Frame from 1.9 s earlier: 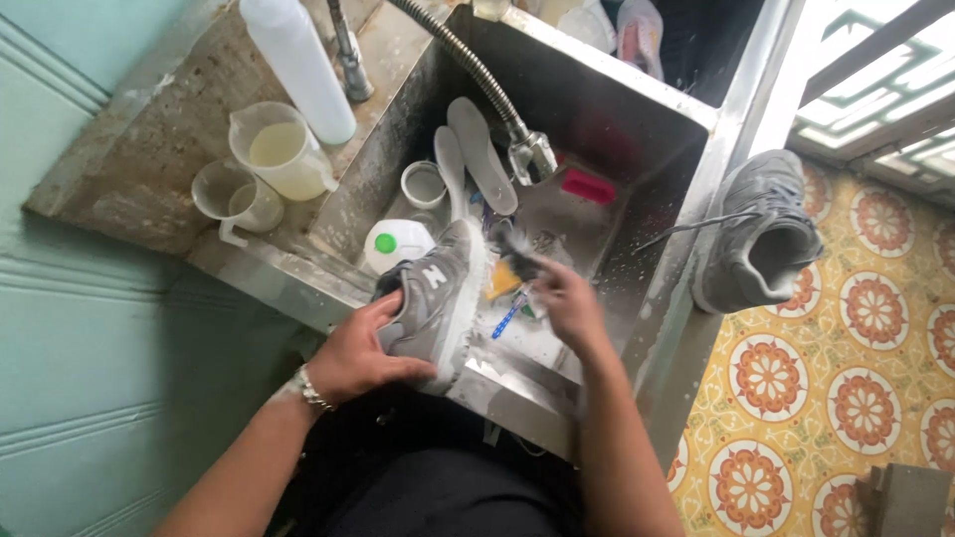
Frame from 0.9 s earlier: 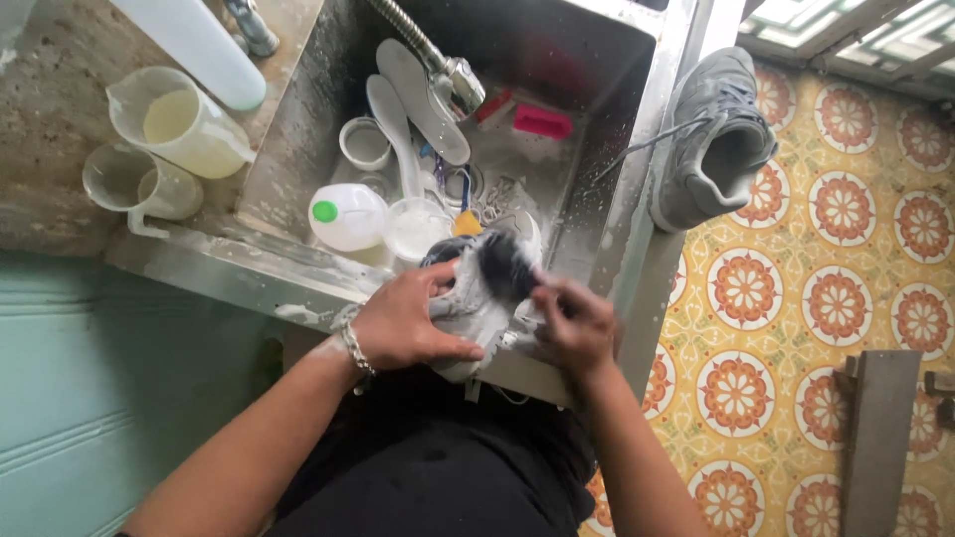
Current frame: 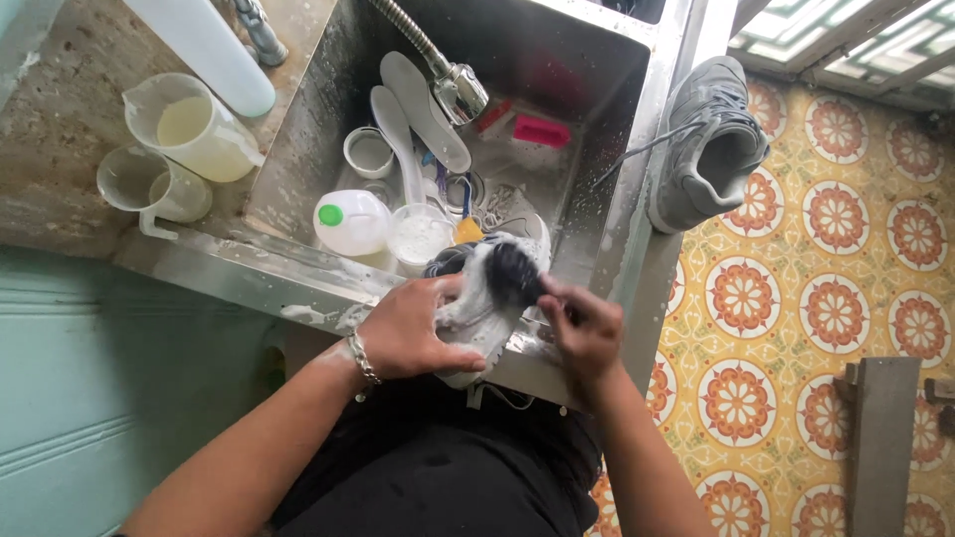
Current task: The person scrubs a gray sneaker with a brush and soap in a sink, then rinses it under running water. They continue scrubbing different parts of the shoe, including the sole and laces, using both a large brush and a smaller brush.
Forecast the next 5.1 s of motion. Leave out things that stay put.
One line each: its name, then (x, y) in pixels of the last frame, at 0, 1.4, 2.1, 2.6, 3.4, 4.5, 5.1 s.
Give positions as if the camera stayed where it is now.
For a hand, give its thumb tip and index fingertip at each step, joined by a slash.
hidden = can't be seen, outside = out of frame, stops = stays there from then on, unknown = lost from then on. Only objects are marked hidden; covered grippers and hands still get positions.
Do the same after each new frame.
gray sneaker: (486, 301) (498, 288) (440, 296) (465, 314) (471, 307) stops
black scrub brush: (515, 277) (493, 313) (531, 273) (506, 259) (502, 252) (514, 247) (514, 242)
left hand: (487, 365)/(475, 307) (500, 387)/(461, 357) (386, 330)/(401, 279) (473, 296)/(467, 263) (451, 306)/(462, 261) (462, 308)/(463, 273) (464, 303)/(469, 258)
right hand: (535, 296)/(539, 293) (519, 326)/(516, 336) (542, 313)/(548, 291) (525, 284)/(527, 268) (520, 276)/(526, 272) (536, 271)/(540, 268) (534, 267)/(539, 264)

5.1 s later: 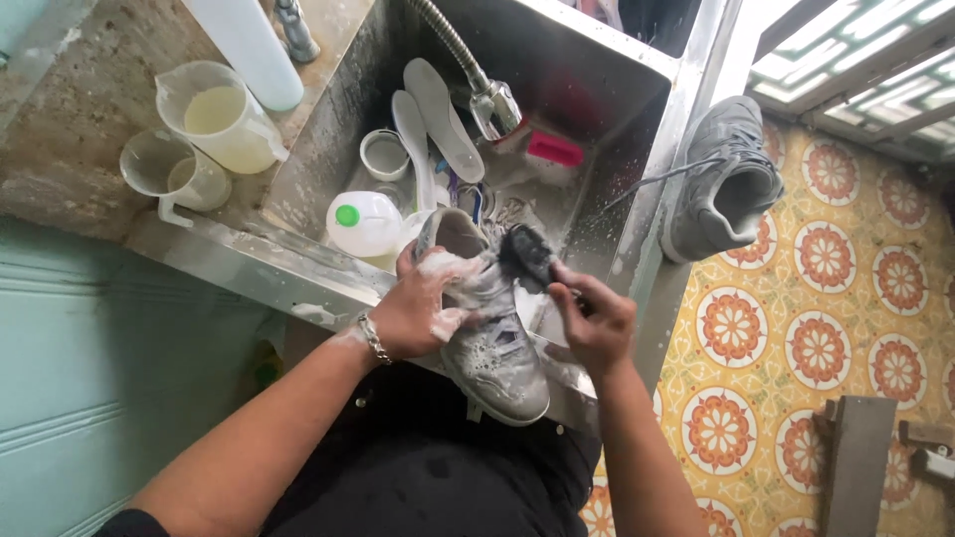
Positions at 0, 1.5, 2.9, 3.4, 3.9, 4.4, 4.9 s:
gray sneaker: (480, 318) (483, 317) (483, 319) (480, 322) (481, 317) (480, 320) (396, 289)
black scrub brush: (531, 258) (518, 270) (512, 283) (530, 279) (500, 288) (471, 308) (449, 249)
left hand: (475, 314)/(482, 269) (483, 282)/(469, 296) (471, 301)/(484, 285) (480, 301)/(485, 286) (462, 305)/(478, 261) (474, 315)/(485, 272) (369, 329)/(345, 312)
right hand: (549, 284)/(553, 281) (542, 305)/(543, 290) (535, 306)/(540, 297) (550, 304)/(556, 299) (520, 305)/(524, 296) (494, 330)/(505, 322) (474, 264)/(470, 253)

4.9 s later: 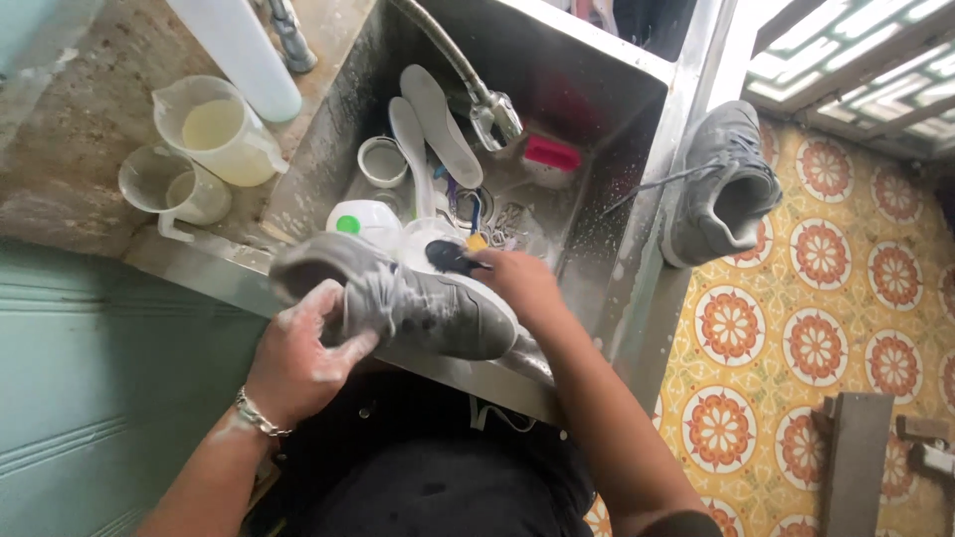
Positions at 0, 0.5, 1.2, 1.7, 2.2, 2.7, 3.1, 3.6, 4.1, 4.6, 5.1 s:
gray sneaker: (400, 301) (403, 303) (433, 327) (445, 340) (440, 347) (449, 341) (449, 341) (450, 338) (447, 341) (452, 334) (448, 332)
black scrub brush: (451, 258) (475, 238) (541, 298) (532, 299) (503, 311) (543, 296) (495, 325) (515, 325) (479, 328) (496, 335) (441, 358)
left hand: (374, 342)/(350, 326) (418, 330)/(409, 325) (490, 347)/(492, 326) (486, 376)/(506, 348) (486, 391)/(500, 351) (493, 388)/(508, 349) (493, 398)/(503, 366) (492, 400)/(504, 381) (487, 402)/(497, 390) (473, 369)/(493, 363) (464, 370)/(489, 364)
right hand: (476, 273)/(472, 262) (501, 260)/(494, 242) (564, 332)/(567, 304) (546, 329)/(550, 317) (540, 321)/(545, 313) (559, 319)/(561, 308) (517, 348)/(518, 340) (539, 346)/(536, 338) (517, 355)/(512, 355) (511, 358)/(513, 355) (488, 366)/(480, 360)

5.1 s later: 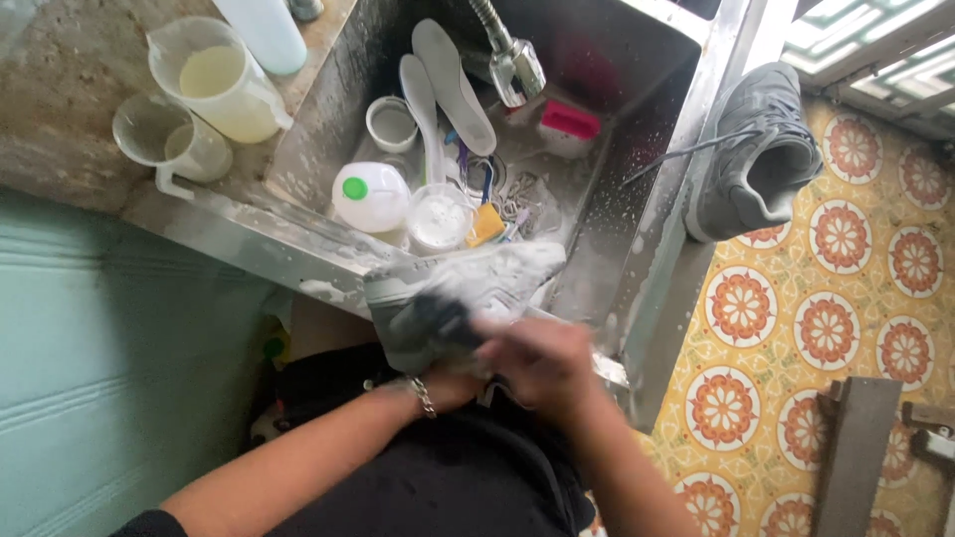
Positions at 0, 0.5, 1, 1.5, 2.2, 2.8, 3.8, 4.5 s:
gray sneaker: (455, 298) (448, 288) (437, 308) (449, 310) (440, 308) (440, 309) (510, 243) (475, 251)
black scrub brush: (448, 321) (538, 280) (512, 275) (560, 247) (491, 255) (505, 259) (599, 231) (561, 256)
left hand: (470, 338)/(496, 332) (493, 349)/(509, 333) (451, 371)/(479, 350) (441, 333)/(463, 319) (418, 303)/(447, 284) (418, 290)/(454, 274) (449, 232)/(494, 221) (483, 322)/(466, 290)
right hand: (496, 331)/(489, 324) (556, 306)/(552, 309) (554, 308)/(554, 294) (566, 291)/(568, 276) (529, 291)/(532, 268) (540, 293)/(542, 273) (600, 281)/(610, 249) (573, 302)/(577, 283)

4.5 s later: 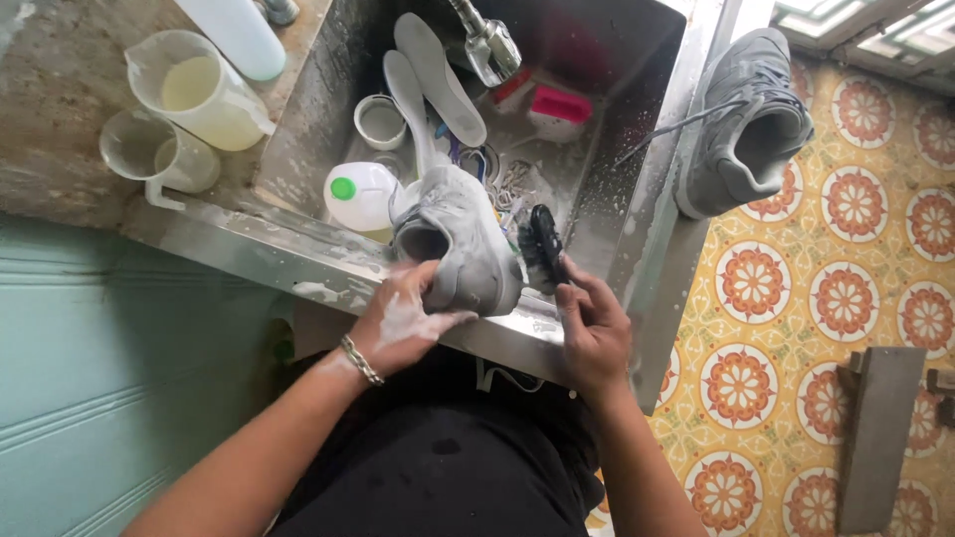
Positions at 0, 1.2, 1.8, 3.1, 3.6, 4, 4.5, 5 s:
gray sneaker: (460, 246) (486, 241) (526, 229) (536, 253) (362, 208) (359, 188) (433, 168) (530, 196)
black scrub brush: (546, 246) (501, 294) (515, 283) hidden (514, 200) (524, 213) (538, 231) (561, 239)
left hand: (471, 316)/(453, 285) (497, 321)/(519, 281) (441, 248)/(513, 219) (480, 361)/(470, 311) (320, 219)/(369, 210) (320, 186)/(379, 183) (420, 162)/(421, 160) (518, 216)/(524, 181)
right hand: (560, 291)/(563, 272) (538, 323)/(537, 319) (560, 307)/(562, 308) (535, 270)/(491, 272) (510, 241)/(527, 214) (443, 224)/(448, 225) (579, 270)/(567, 236) (576, 261)/(577, 261)

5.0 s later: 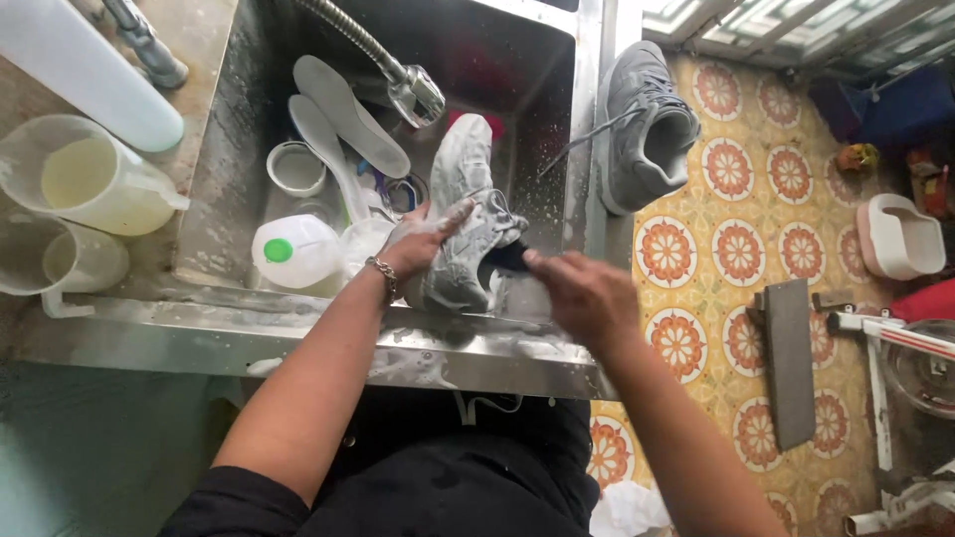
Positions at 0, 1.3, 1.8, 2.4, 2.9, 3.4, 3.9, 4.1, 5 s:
black scrub brush: (510, 258) (524, 273) (485, 288) (525, 272) (481, 301) (526, 265) (476, 297) (513, 267) (479, 320)
left hand: (461, 242)/(459, 207) (482, 238)/(482, 239) (495, 242)/(494, 242) (492, 245)/(489, 245) (498, 243)/(498, 237) (484, 249)/(490, 239) (489, 234)/(488, 228) (484, 235)/(482, 229) (472, 235)/(454, 212)
right hand: (529, 276)/(529, 275) (555, 279)/(556, 280) (508, 290)/(517, 285) (546, 282)/(554, 276) (510, 307)/(519, 308) (547, 280)/(553, 282) (504, 291)/(507, 292) (534, 281)/(539, 279) (504, 333)/(506, 333)

